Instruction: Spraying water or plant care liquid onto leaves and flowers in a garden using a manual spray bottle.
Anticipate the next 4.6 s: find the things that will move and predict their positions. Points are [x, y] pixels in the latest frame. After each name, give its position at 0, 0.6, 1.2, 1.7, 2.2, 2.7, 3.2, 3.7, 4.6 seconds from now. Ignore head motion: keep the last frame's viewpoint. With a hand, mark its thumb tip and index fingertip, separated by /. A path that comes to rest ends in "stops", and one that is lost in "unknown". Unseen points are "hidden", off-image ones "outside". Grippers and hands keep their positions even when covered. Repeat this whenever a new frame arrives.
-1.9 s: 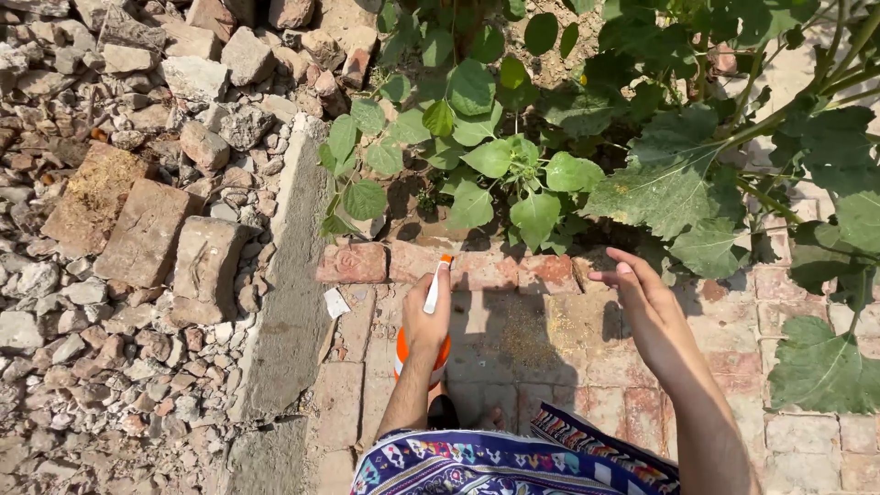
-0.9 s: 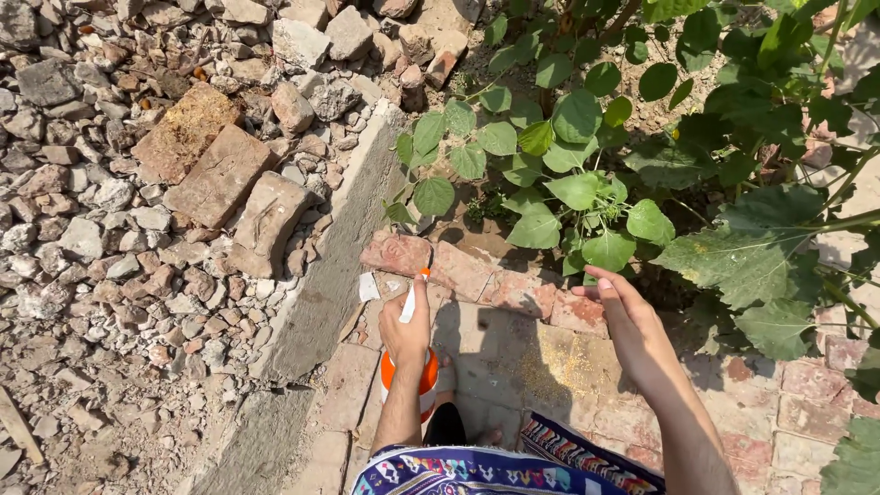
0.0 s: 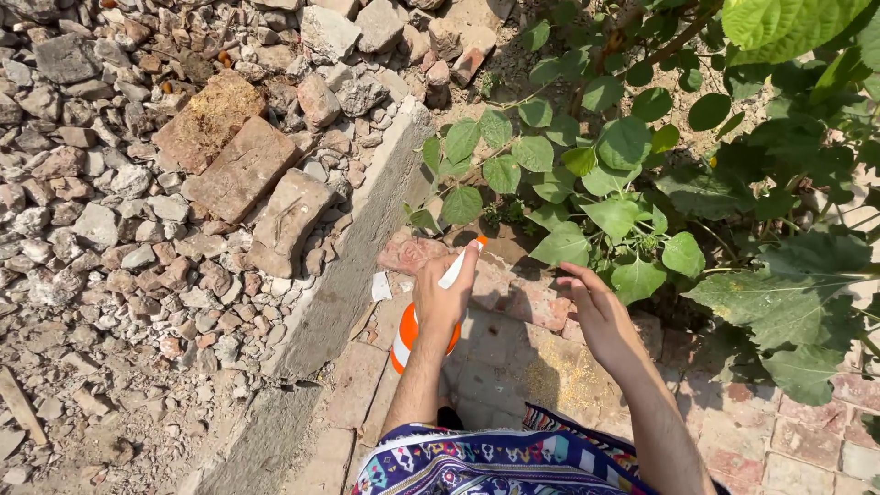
orange and white spray bottle: [424, 319] [416, 290] [402, 323] [385, 332] [374, 353] [363, 345] [408, 322] [438, 330] [430, 335]
left hand: [475, 247]/[472, 274] [453, 229]/[457, 256] [432, 243]/[431, 278] [400, 250]/[401, 271] [375, 270]/[387, 299] [394, 264]/[394, 279] [477, 260]/[467, 276] [506, 274]/[498, 298] [506, 266]/[487, 281]
right hand: [576, 278]/[561, 264] [561, 247]/[552, 229] [542, 244]/[531, 231] [547, 221]/[529, 216] [535, 223]/[514, 220] [544, 227]/[522, 224] [572, 262]/[547, 252] [600, 301]/[571, 294] [657, 309]/[624, 304]

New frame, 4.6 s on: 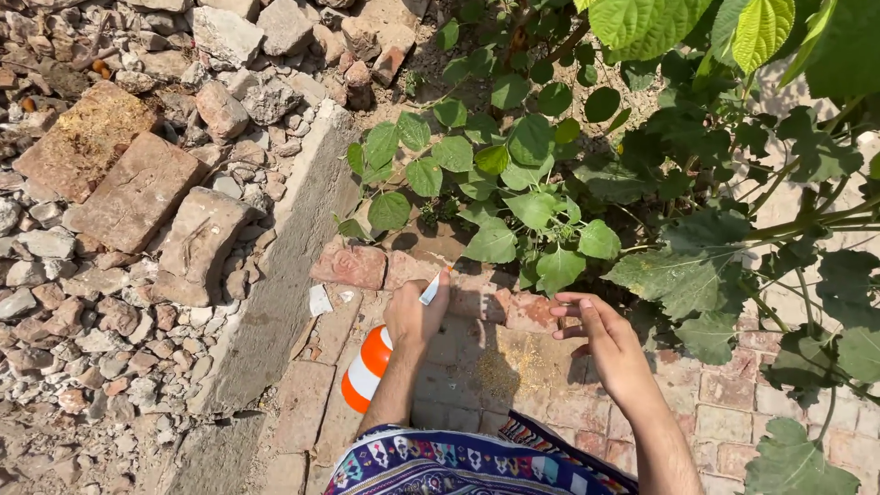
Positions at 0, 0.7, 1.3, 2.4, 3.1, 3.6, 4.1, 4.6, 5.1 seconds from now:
orange and white spray bottle: [377, 355] [393, 349] [368, 375] [402, 392] [394, 363] [401, 371] [394, 391] [414, 378] [433, 368]
left hand: [445, 274]/[429, 290] [440, 279]/[438, 293] [410, 302]/[402, 312] [444, 319]/[443, 338] [429, 302]/[424, 311] [421, 307]/[419, 319] [425, 322]/[423, 341] [461, 322]/[455, 339] [482, 312]/[471, 329]
right hand: [586, 301]/[558, 298] [588, 297]/[560, 294] [582, 305]/[555, 302] [542, 354]/[537, 334] [523, 332]/[537, 306] [527, 332]/[527, 313] [528, 343]/[520, 328] [547, 343]/[537, 325] [570, 348]/[558, 331]

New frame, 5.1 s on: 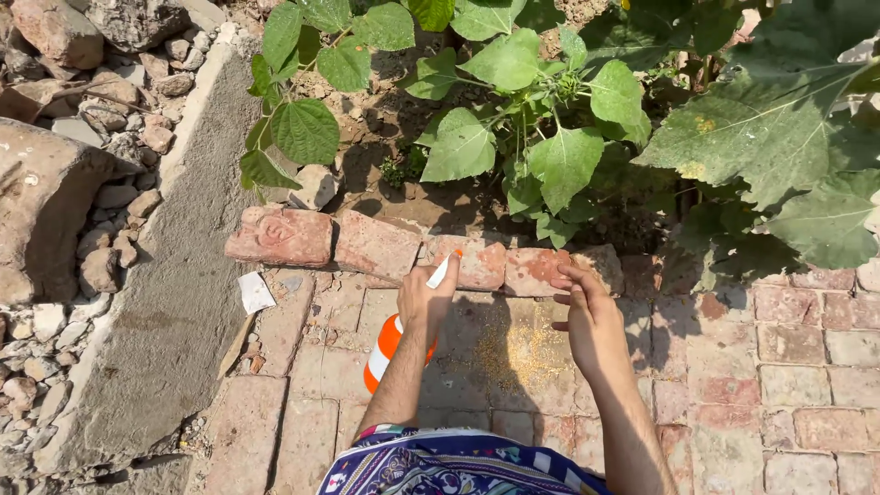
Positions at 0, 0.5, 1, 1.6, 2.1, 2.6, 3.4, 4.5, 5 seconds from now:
orange and white spray bottle: [397, 338] [415, 320] [587, 306] hidden hidden hidden outside hidden hidden
left hand: [456, 257]/[448, 285] [461, 241]/[455, 272] outside/[740, 125] unknown
right hand: [579, 287]/[561, 267] [613, 296]/[599, 272] [799, 373]/[836, 177] unknown

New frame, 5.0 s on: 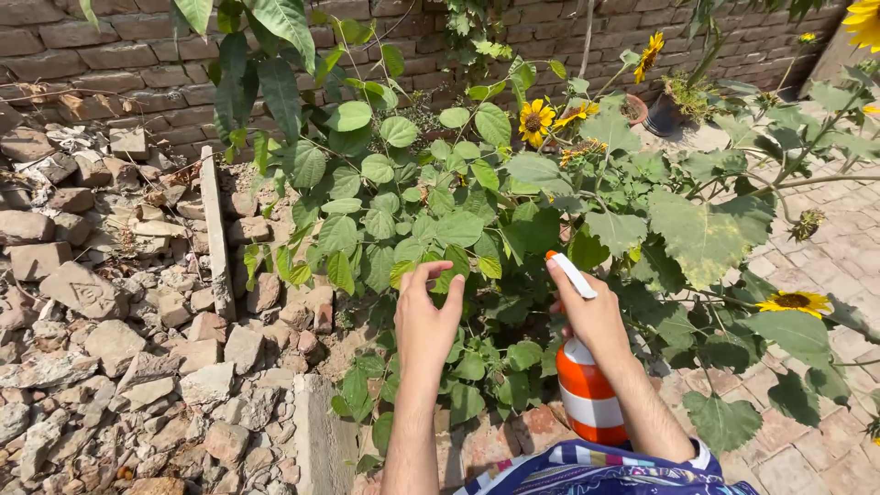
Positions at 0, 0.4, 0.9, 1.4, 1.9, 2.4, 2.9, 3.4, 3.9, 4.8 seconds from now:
orange and white spray bottle: [587, 371] [584, 388] [556, 385] [539, 368] [537, 346] [514, 349] [531, 355] [526, 373] [508, 383] [492, 399]
left hand: [459, 280]/[445, 267] [453, 284]/[442, 272] [411, 294]/[404, 287] [387, 319]/[380, 311] [399, 306]/[391, 297] [384, 307]/[381, 299] [389, 307]/[386, 297] [366, 304]/[363, 297] [338, 317]/[335, 313] [358, 316]/[354, 311]
right hand: [552, 266]/[554, 294] [540, 286]/[543, 316] [512, 280]/[520, 318] [499, 262]/[510, 300] [499, 240]/[513, 278] [493, 245]/[489, 252] [500, 239]/[497, 250] [482, 264]/[485, 283] [449, 282]/[467, 317] [416, 315]/[445, 349]

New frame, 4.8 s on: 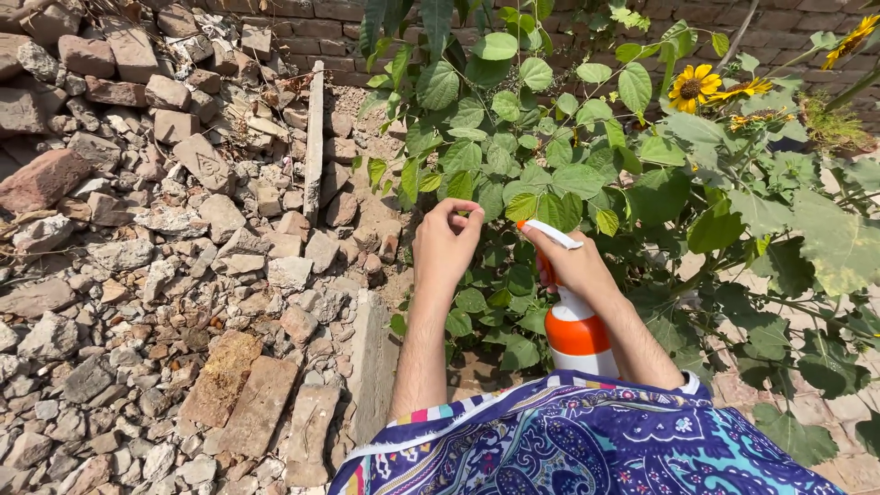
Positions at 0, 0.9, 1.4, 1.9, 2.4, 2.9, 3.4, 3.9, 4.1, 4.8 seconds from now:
orange and white spray bottle: [577, 323] [597, 272] [639, 330] [635, 342] [654, 324] [667, 326] [682, 325] [734, 321] [744, 317] [778, 327]
left hand: [479, 213]/[472, 211] [573, 221]/[561, 213] [621, 237]/[613, 228] [617, 238]/[611, 230] [626, 235]/[620, 225] [634, 201]/[625, 196] [658, 168]/[646, 169] [719, 185]/[707, 182] [726, 180]/[712, 177] [762, 196]/[748, 195]
right hand: [526, 230]/[540, 270] [633, 195]/[619, 193] [686, 241]/[661, 263] [691, 248]/[663, 267] [711, 238]/[680, 254] [708, 223]/[680, 255] [721, 219]/[695, 253] [761, 220]/[738, 254] [767, 219]/[744, 253] [804, 230]/[776, 262]

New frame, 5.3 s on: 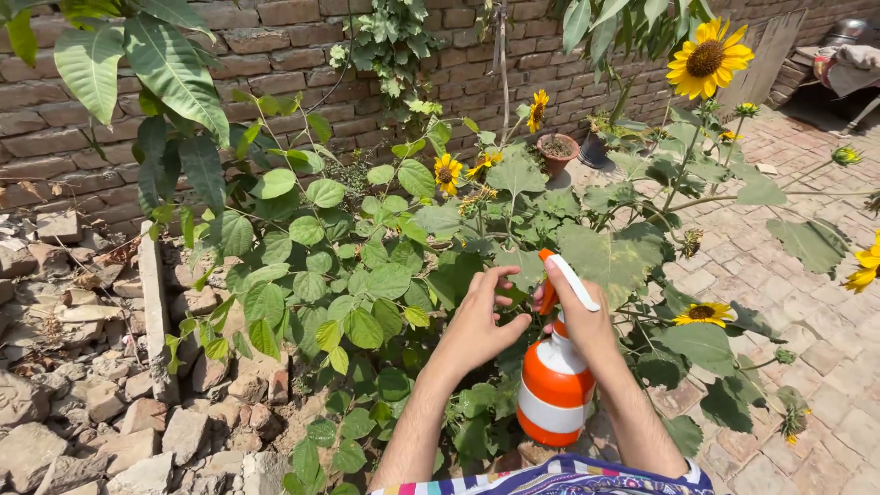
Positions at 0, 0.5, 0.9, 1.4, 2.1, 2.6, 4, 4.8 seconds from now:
orange and white spray bottle: [557, 371] [498, 336] [469, 332] [393, 303] [397, 274] [404, 254] [427, 374] [670, 436]
left hand: [528, 321]/[515, 269] [523, 334]/[506, 254] [499, 278]/[470, 243] [422, 184]/[428, 229] [441, 169]/[440, 209] [454, 151]/[449, 199] [484, 285]/[478, 326] [724, 361]/[700, 386]
right hand: [552, 265]/[539, 296] [485, 269]/[501, 263] [426, 298]/[504, 215] [484, 217]/[530, 184] [534, 193]/[550, 184] [535, 197]/[547, 194] [619, 323]/[619, 317] outside

